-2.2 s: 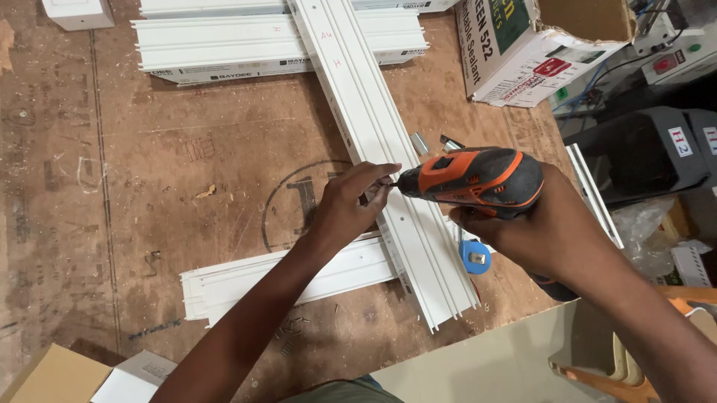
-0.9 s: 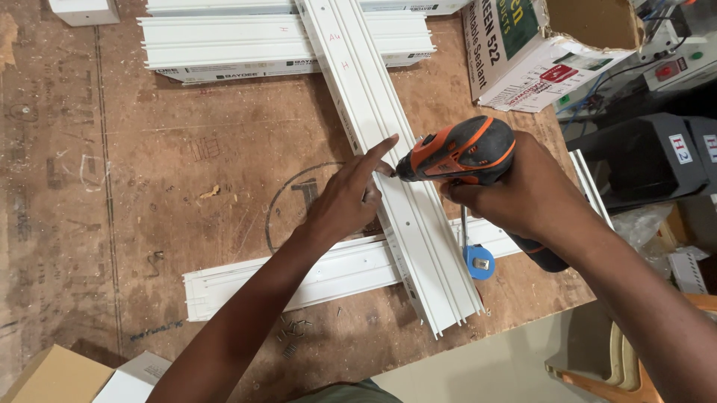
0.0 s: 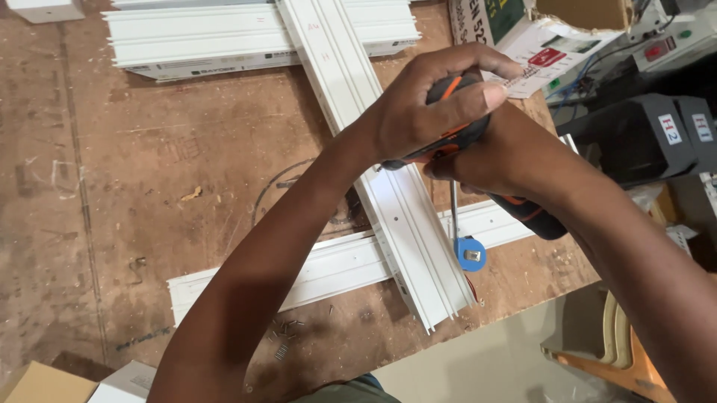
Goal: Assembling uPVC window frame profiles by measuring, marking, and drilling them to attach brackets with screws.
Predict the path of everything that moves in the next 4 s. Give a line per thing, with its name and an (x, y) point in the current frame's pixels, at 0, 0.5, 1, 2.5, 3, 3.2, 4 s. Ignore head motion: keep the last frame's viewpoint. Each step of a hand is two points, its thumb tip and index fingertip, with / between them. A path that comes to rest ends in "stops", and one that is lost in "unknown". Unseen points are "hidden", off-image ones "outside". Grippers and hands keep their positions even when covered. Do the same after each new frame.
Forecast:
orange and black cordless drill: (462, 137) (457, 137) (458, 134) (514, 216) (520, 222) stops
long white uPVC profile: (356, 103) (356, 103) (356, 103) (353, 112) (332, 115) (329, 118) (340, 133)
blue tape measure: (470, 254) (470, 254) (470, 254) (470, 254) (454, 264) (456, 248) (471, 234)
small metal screw: (378, 168) hidden hidden (369, 189) stops
left hand: (488, 101)/(512, 76) (477, 103)/(496, 92) (479, 113)/(497, 93) (395, 264)/(353, 233) (401, 302)/(357, 285) (396, 291)/(356, 280) (387, 303)/(349, 263)
right hand: (433, 169)/(439, 142) (423, 170)/(436, 146) (424, 172)/(437, 148) (508, 246)/(530, 193) (446, 286)/(442, 257) (450, 272)/(443, 245) (389, 269)/(399, 221)

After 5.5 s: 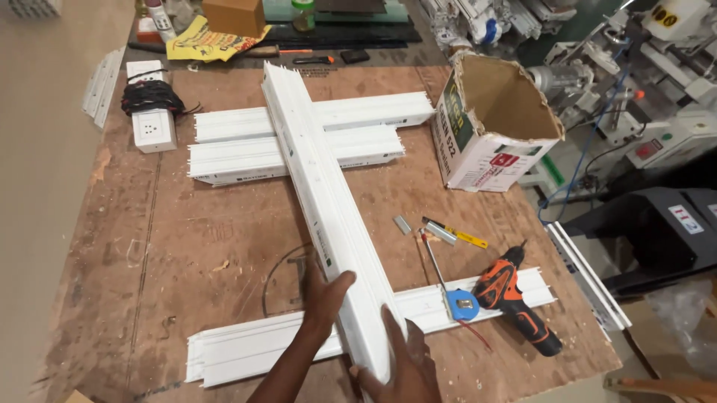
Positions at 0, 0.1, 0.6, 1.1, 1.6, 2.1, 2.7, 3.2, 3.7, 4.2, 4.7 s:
long silver metal bracket: (440, 233) (440, 233) (440, 233) (440, 233) (434, 239) (448, 312) outside outside hidden hidden hidden
left hand: (351, 274)/(324, 247) (344, 276)/(324, 251) (346, 263)/(316, 249) (349, 219)/(297, 206) (351, 216)/(300, 207) stops
right hand: (360, 375)/(389, 304) (352, 380)/(382, 310) (344, 368)/(381, 308) (446, 272)/(453, 248) (434, 249)/(441, 246) (462, 340)/(463, 324) outside outside outside/(402, 402) outside/(400, 388) outside/(419, 399)

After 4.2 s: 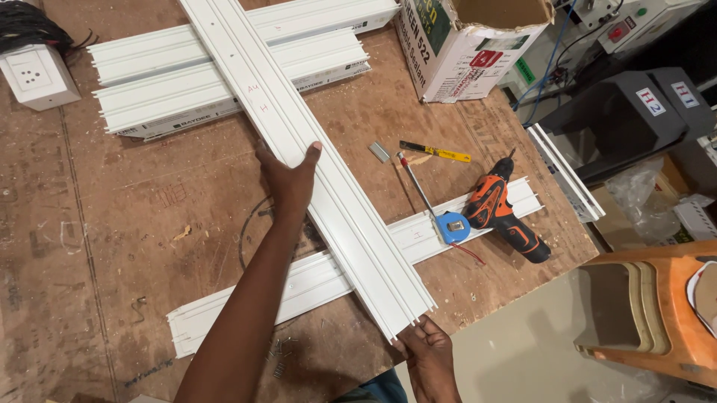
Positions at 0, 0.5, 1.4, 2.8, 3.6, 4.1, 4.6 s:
blue tape measure: (453, 227) (453, 227) (427, 236) (466, 374) (446, 370) (450, 369) (451, 376)
left hand: (320, 148)/(256, 143) (320, 146)/(256, 142) (317, 146)/(255, 140) (453, 337)/(441, 344) (451, 328)/(436, 337) (454, 327)/(440, 333) (458, 330)/(437, 340)
right hand: (401, 328)/(401, 313) (420, 326)/(421, 318) (425, 242)/(451, 224) (453, 383)/(463, 349) (446, 397)/(444, 370) (455, 376)/(457, 356) (456, 369)/(470, 348)

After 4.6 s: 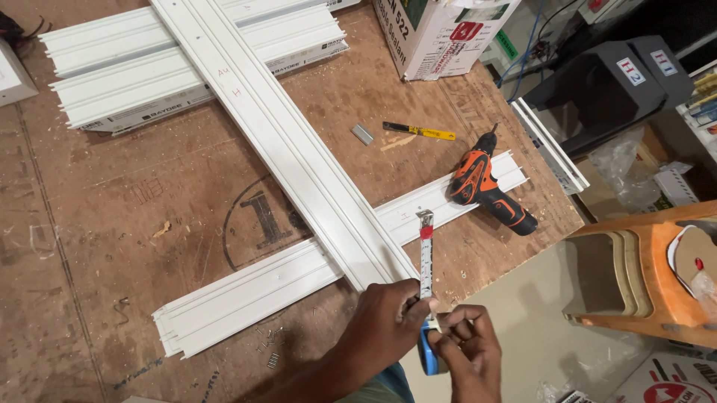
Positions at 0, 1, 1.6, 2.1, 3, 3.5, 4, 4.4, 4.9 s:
blue tape measure: (430, 348) hidden outside (440, 379) (406, 329) (405, 332) (461, 366) (495, 386) (407, 352)
left hand: (434, 303)/(415, 313) (351, 173)/(344, 168) (355, 172)/(347, 168) (353, 171)/(347, 167) (349, 169)/(345, 163) (351, 176)/(345, 166) (279, 334)/(281, 323) (272, 358)/(273, 349) (285, 346)/(279, 322)

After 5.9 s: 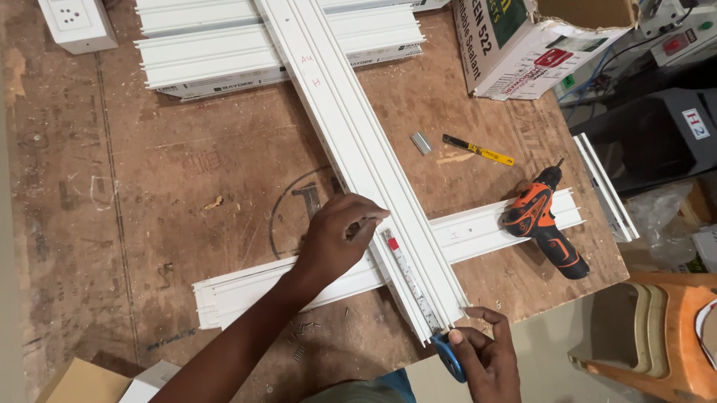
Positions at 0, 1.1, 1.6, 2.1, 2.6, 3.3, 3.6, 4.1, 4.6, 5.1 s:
orange and black cordless drill: (538, 218) (538, 218) (538, 218) (538, 218) (535, 214) (487, 222) (480, 218) (470, 206) (469, 204) (464, 209)
blue tape measure: (448, 356) (450, 350) (498, 321) (467, 237) (462, 251) stops
left hand: (374, 225)/(385, 214) (386, 225)/(395, 182) (384, 229)/(395, 184) (384, 234)/(394, 185) (386, 235)/(394, 187) (382, 231)/(390, 186) (384, 234)/(392, 188) (387, 234)/(396, 189) (388, 234)/(397, 190) (386, 187)/(393, 168)
right hand: (454, 333)/(469, 311) (456, 329)/(472, 308) (505, 309)/(527, 291) (471, 232)/(501, 203) (523, 237)/(554, 188) (465, 259)/(448, 202) (451, 253)/(436, 202) (442, 244)/(423, 195) stops

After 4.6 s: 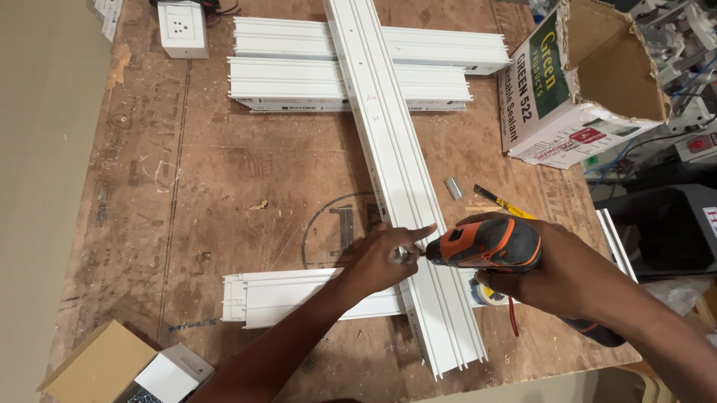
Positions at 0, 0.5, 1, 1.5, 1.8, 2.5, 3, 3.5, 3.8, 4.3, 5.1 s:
orange and black cordless drill: (502, 252) (499, 255) (507, 233) (503, 234) (497, 239) (494, 235) (492, 246) (495, 253) (494, 256) (556, 257) (538, 277)
left hand: (416, 267)/(433, 227) (433, 222)/(438, 206) (538, 265)/(556, 217) (532, 263)/(548, 220) (527, 270)/(537, 228) (522, 258)/(530, 217) (525, 268)/(531, 219) (347, 324)/(348, 310) (317, 360)/(321, 346) (332, 355)/(336, 348) (404, 254)/(411, 231)
right hand: (478, 281)/(461, 240) (475, 284)/(461, 236) (486, 279)/(486, 253) (480, 276)/(482, 251) (490, 282)/(490, 242) (489, 277)/(483, 242) (498, 286)/(488, 244) (480, 285)/(454, 250) (473, 289)/(456, 253) (521, 279)/(516, 240) (508, 312)/(500, 269)

